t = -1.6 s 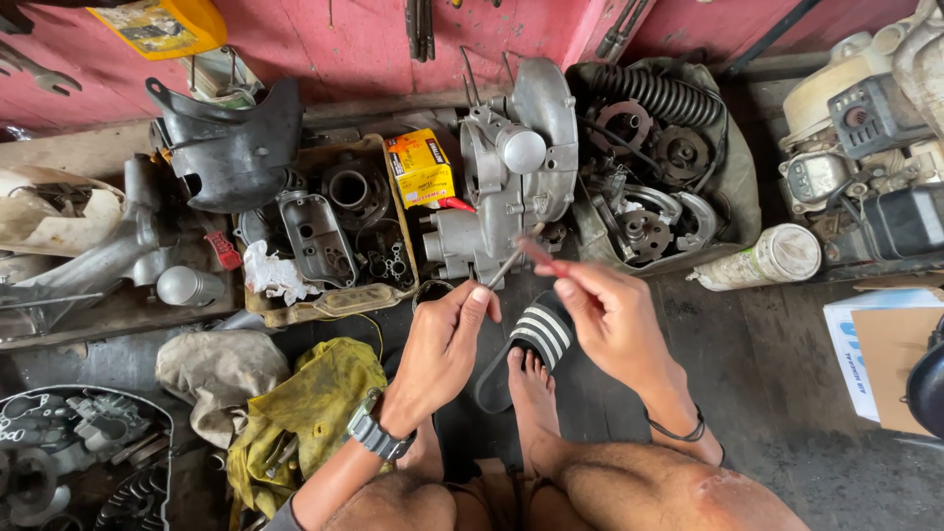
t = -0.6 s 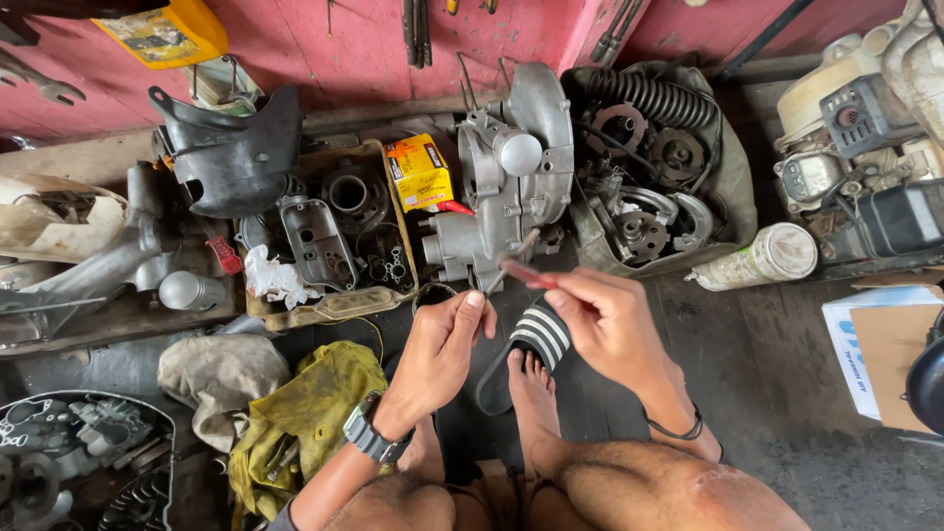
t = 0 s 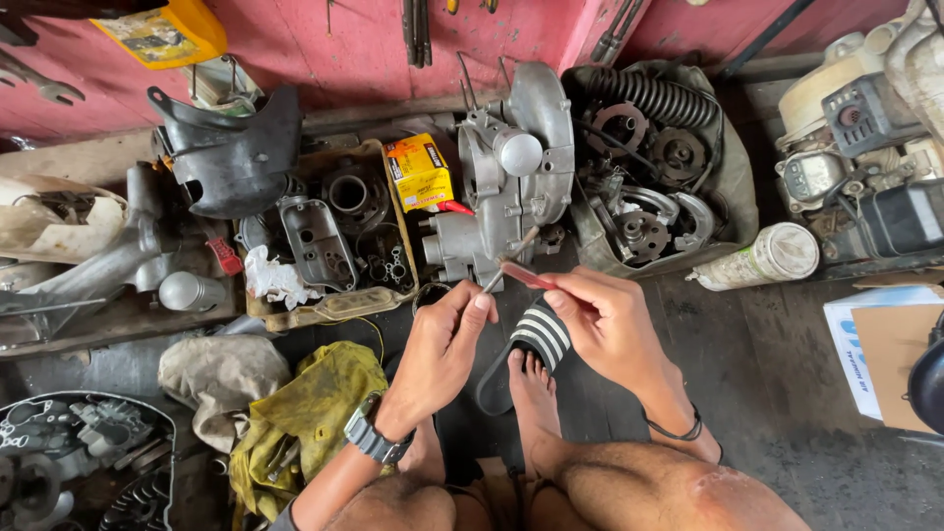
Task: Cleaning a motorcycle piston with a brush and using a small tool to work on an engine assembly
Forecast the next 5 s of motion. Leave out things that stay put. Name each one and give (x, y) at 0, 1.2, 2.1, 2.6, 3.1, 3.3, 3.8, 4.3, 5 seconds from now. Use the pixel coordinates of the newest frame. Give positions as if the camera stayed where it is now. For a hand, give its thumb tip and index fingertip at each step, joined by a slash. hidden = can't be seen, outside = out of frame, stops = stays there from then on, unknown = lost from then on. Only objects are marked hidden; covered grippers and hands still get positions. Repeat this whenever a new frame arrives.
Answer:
thin metal rod: (500, 274) (528, 301) (543, 308) (539, 307) (542, 308) (535, 302) (535, 298) (531, 299) (526, 303)
red-pink toothbrush: (549, 283) (575, 266) (599, 288) (593, 286) (600, 290) (587, 279) (591, 276) (595, 280) (587, 281)
left hand: (479, 294)/(494, 321) (491, 314)/(504, 361) (510, 322)/(518, 371) (506, 320)/(514, 369) (508, 323)/(515, 369) (500, 325)/(498, 368) (506, 323)/(504, 356) (507, 322)/(509, 346) (508, 324)/(508, 344)
right hand: (548, 289)/(537, 289) (584, 261)/(570, 282) (613, 307)/(576, 299) (604, 302)/(575, 296) (615, 307)/(583, 297) (595, 287)/(570, 293) (600, 287)/(577, 294) (601, 289)/(576, 294) (592, 287)/(573, 295)

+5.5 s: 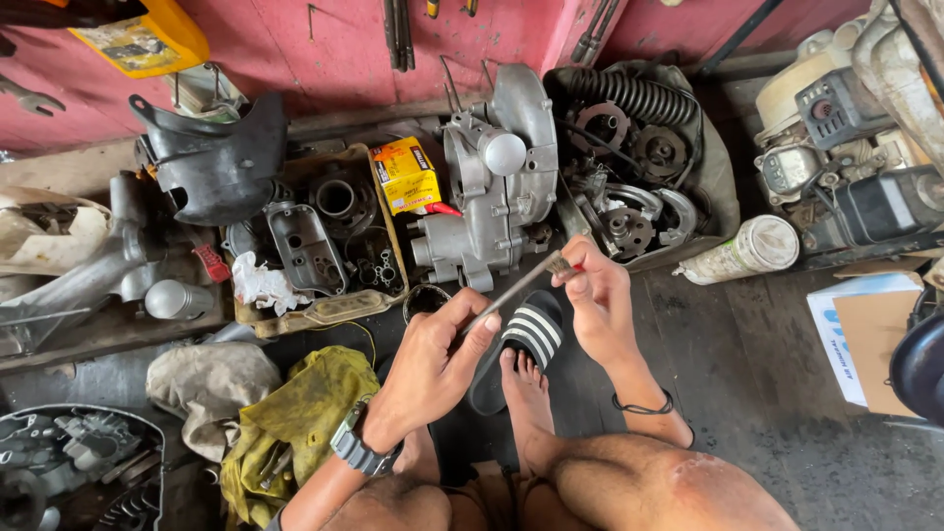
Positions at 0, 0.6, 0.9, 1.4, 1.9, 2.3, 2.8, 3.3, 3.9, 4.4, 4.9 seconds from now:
thin metal rod: (507, 294) (502, 289) (504, 291) (508, 292) (505, 290) (505, 285) (507, 289) (515, 294) (507, 223) (389, 325) (363, 334)
red-pink toothbrush: (568, 271) (563, 267) (566, 271) (570, 272) (567, 273) (565, 269) (564, 269) (575, 272) (571, 229) (537, 175) (525, 197)
left hand: (488, 317)/(491, 334) (484, 314)/(487, 327) (488, 317)/(489, 329) (490, 318)/(491, 329) (489, 315)/(486, 328) (467, 304)/(484, 322) (475, 314)/(481, 326) (492, 322)/(514, 305) (502, 244)/(526, 278) (382, 339)/(384, 340) (381, 350)/(372, 352)
right hand: (574, 277)/(561, 288) (567, 271)/(557, 290) (568, 271)/(554, 290) (572, 271)/(557, 291) (570, 274)/(559, 293) (569, 268)/(558, 290) (568, 270)/(562, 291) (563, 271)/(544, 276) (545, 242)/(527, 226) (554, 180)/(544, 170) (527, 186)/(523, 182)

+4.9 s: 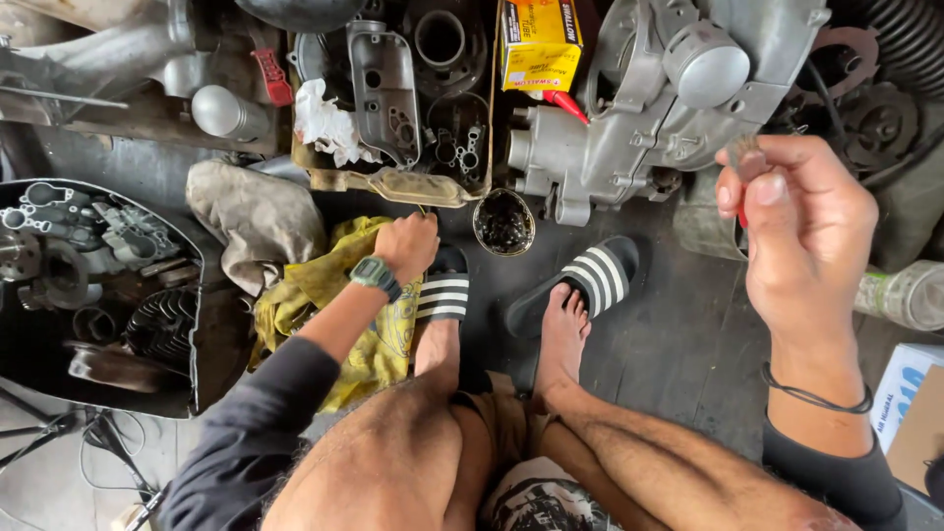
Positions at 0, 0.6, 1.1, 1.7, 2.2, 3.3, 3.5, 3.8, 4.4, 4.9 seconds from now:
thin metal rod: (422, 212) (426, 223) (549, 230) (576, 228) (563, 221) (561, 223) (564, 226) (564, 223) (572, 220) (568, 216)
red-pink toothbrush: (743, 184) (692, 207) (642, 277) (629, 288) (645, 271) (665, 262) (656, 268) (641, 272) (642, 268) (659, 261)
left hand: (436, 237)/(424, 234) (465, 248)/(447, 260) (551, 223)/(568, 239) (586, 229)/(595, 235) (567, 210)/(591, 219) (568, 211)/(585, 218) (573, 213)/(590, 220) (573, 214)/(585, 222) (580, 214)/(594, 227) (579, 207)/(593, 218)
right hand: (765, 178)/(745, 156) (711, 218)/(682, 212) (620, 286)/(595, 276) (575, 319)/(572, 310) (625, 271)/(609, 282) (611, 253)/(638, 277) (600, 263)/(634, 290) (588, 270)/(622, 299) (589, 265)/(624, 297) (608, 253)/(644, 286)

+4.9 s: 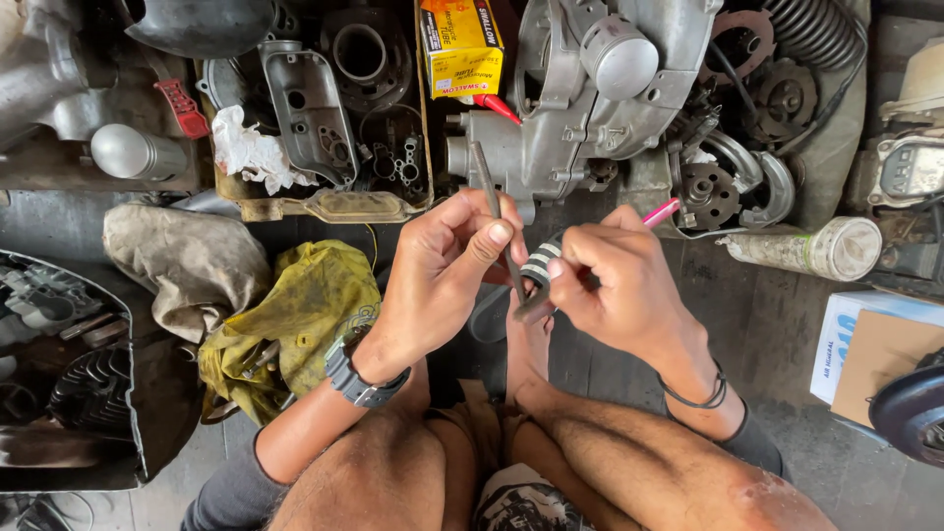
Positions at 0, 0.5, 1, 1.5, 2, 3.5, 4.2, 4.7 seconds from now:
thin metal rod: (500, 229) (497, 227) (496, 237) (490, 222) (493, 224) (508, 242) (511, 248) (514, 250)
red-pink toothbrush: (596, 260) (608, 256) (612, 253) (600, 257) (620, 255) (690, 271) (667, 270) (660, 276)
left hand: (508, 219)/(524, 227) (505, 216)/(521, 224) (499, 218)/(515, 226) (496, 211)/(514, 222) (497, 209)/(515, 217) (513, 232)/(529, 237) (529, 241)/(517, 256) (530, 240)/(512, 259)
right hand: (547, 258)/(585, 285) (565, 247)/(599, 280) (561, 247)/(597, 275) (542, 260)/(581, 282) (559, 253)/(596, 279) (631, 253)/(660, 294) (600, 258)/(635, 291) (583, 271)/(620, 301)

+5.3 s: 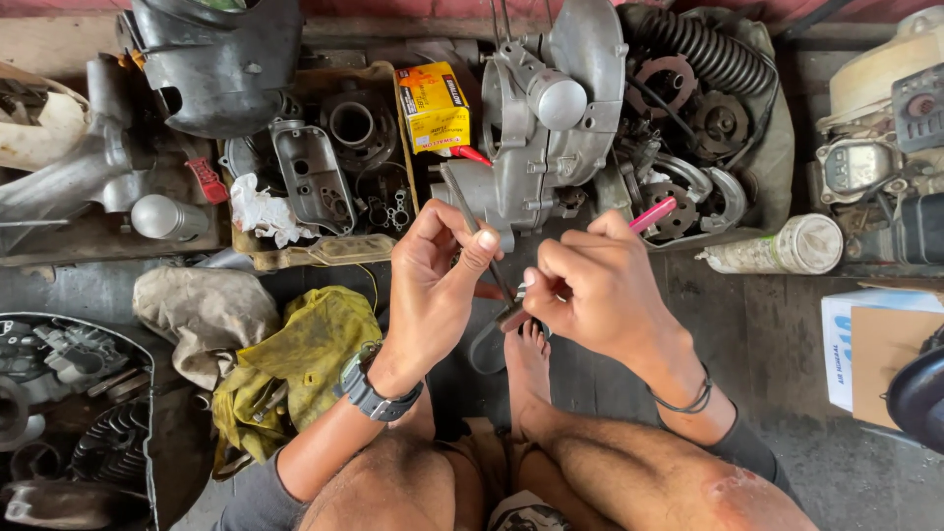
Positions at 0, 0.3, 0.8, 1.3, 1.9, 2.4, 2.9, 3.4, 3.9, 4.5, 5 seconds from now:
red-pink toothbrush: (587, 263) (613, 253) (597, 256) (606, 247) (559, 294) (569, 283) (598, 260) (577, 276) (598, 264) (620, 250) (614, 257)
left hand: (488, 229)/(478, 249) (478, 225)/(466, 244) (485, 227)/(472, 247) (477, 226)/(462, 247) (467, 218)/(450, 235) (471, 226)/(491, 200) (483, 235)/(499, 224) (510, 249)/(529, 239) (505, 246)/(527, 235) (490, 243)/(520, 227) (491, 239)/(524, 226)
right hand: (528, 264)/(566, 290) (559, 249)/(594, 277) (537, 257)/(577, 284) (546, 242)/(584, 269) (510, 314)/(526, 304) (523, 290)/(535, 307) (583, 251)/(576, 289) (528, 296)/(560, 308) (545, 279)/(579, 296) (566, 253)/(601, 278) (563, 266)/(595, 292)

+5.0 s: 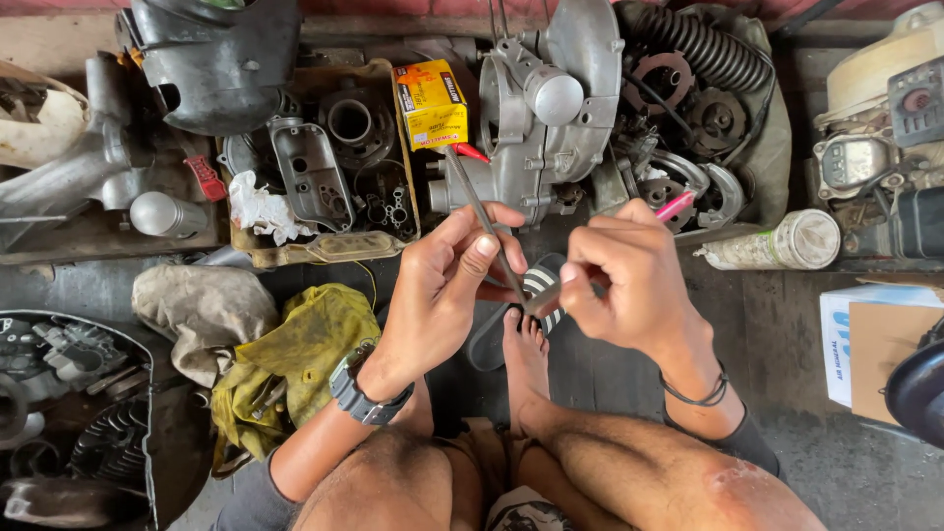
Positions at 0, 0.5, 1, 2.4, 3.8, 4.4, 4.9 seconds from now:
thin metal rod: (487, 226) (492, 228) (486, 229) (494, 244) (457, 439) (675, 472) (673, 351)
red-pink toothbrush: (609, 251) (606, 251) (626, 241) (602, 263) (670, 402) (797, 490) (806, 398)
left hand: (487, 233)/(520, 221) (492, 234)/(527, 215) (488, 234)/(522, 215) (497, 248)/(529, 229) (458, 484)/(513, 347) outside/(643, 461) (604, 417)/(658, 354)
right hand: (558, 260)/(591, 286) (552, 261)/(588, 284) (569, 250)/(600, 273) (528, 283)/(567, 293) (639, 421)/(656, 368) (792, 511)/(826, 491) (799, 423)/(820, 394)

